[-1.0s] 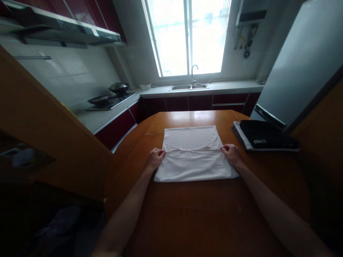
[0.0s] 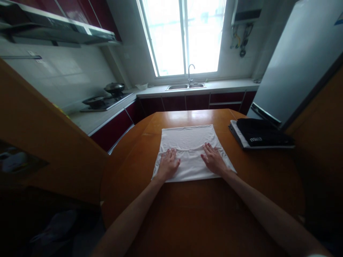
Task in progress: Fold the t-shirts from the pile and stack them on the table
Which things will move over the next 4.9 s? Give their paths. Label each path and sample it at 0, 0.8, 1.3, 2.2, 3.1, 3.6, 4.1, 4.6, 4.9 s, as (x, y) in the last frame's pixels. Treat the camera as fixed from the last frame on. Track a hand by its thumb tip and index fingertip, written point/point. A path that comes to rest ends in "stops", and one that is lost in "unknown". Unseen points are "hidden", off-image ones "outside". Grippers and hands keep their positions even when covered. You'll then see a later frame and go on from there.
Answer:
white t-shirt: (190, 152) (191, 153) (191, 154) (192, 163) (192, 174) stops
left hand: (178, 160)/(177, 150) (178, 161)/(176, 153) (163, 173)/(163, 163) (148, 194)/(155, 195) (159, 174)/(157, 175) (157, 168)/(156, 169) (170, 173)/(173, 166) (177, 184)/(178, 169) (181, 195)/(183, 177)
right hand: (202, 155)/(203, 146) (203, 162)/(202, 151) (221, 166)/(219, 156) (242, 187)/(239, 190) (224, 166)/(225, 168) (224, 159)/(225, 161) (213, 165)/(210, 158) (208, 186)/(204, 171) (209, 197)/(203, 180)

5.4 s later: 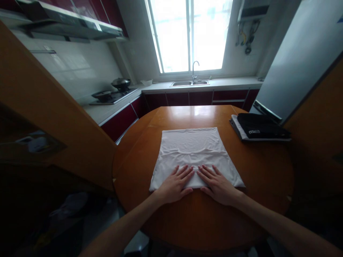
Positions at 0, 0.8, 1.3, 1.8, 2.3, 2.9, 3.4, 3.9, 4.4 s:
white t-shirt: (193, 157) (193, 160) (192, 159) (193, 159) (193, 160) (193, 176) (193, 159) (192, 156) (192, 156)
left hand: (192, 192)/(196, 172) (171, 181)/(173, 167) (157, 192)/(162, 183) (153, 190)/(159, 186) (150, 188)/(157, 187) (141, 201)/(149, 199) (153, 147)/(154, 146) (159, 143)/(160, 144) (160, 142)/(160, 144)
right hand: (202, 189)/(196, 172) (219, 178)/(215, 164) (235, 186)/(228, 175) (239, 185)/(234, 184) (241, 183)/(236, 184) (253, 190)/(250, 189) (227, 138)/(225, 138) (218, 138)/(217, 138) (218, 138)/(218, 139)

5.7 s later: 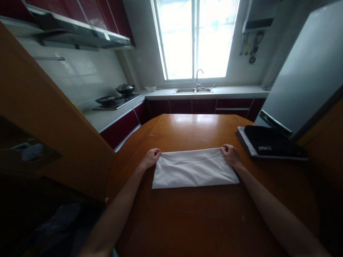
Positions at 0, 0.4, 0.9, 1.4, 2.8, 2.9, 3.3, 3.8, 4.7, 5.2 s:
left hand: (161, 152)/(161, 152) (194, 166)/(193, 157) (197, 169)/(193, 157) (181, 161)/(178, 152) (191, 164)/(189, 154) (192, 165)/(191, 155) (195, 170)/(193, 158) (187, 164)/(184, 155) (193, 172)/(195, 161) (193, 172)/(195, 161)
right hand: (222, 148)/(221, 148) (195, 163)/(196, 153) (207, 158)/(210, 150) (212, 158)/(214, 150) (207, 161)/(208, 151) (204, 163)/(203, 152) (201, 166)/(201, 155) (197, 171)/(196, 160) (198, 171)/(196, 160) (212, 156)/(216, 148)

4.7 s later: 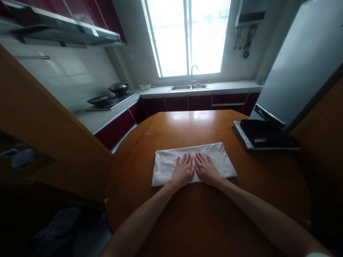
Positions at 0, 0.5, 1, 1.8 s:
left hand: (192, 167)/(193, 156) (192, 167)/(193, 156) (174, 155)/(170, 148) (191, 163)/(189, 153)
right hand: (196, 166)/(194, 156) (210, 151)/(214, 143) (212, 151)/(216, 144) (213, 151)/(215, 143)

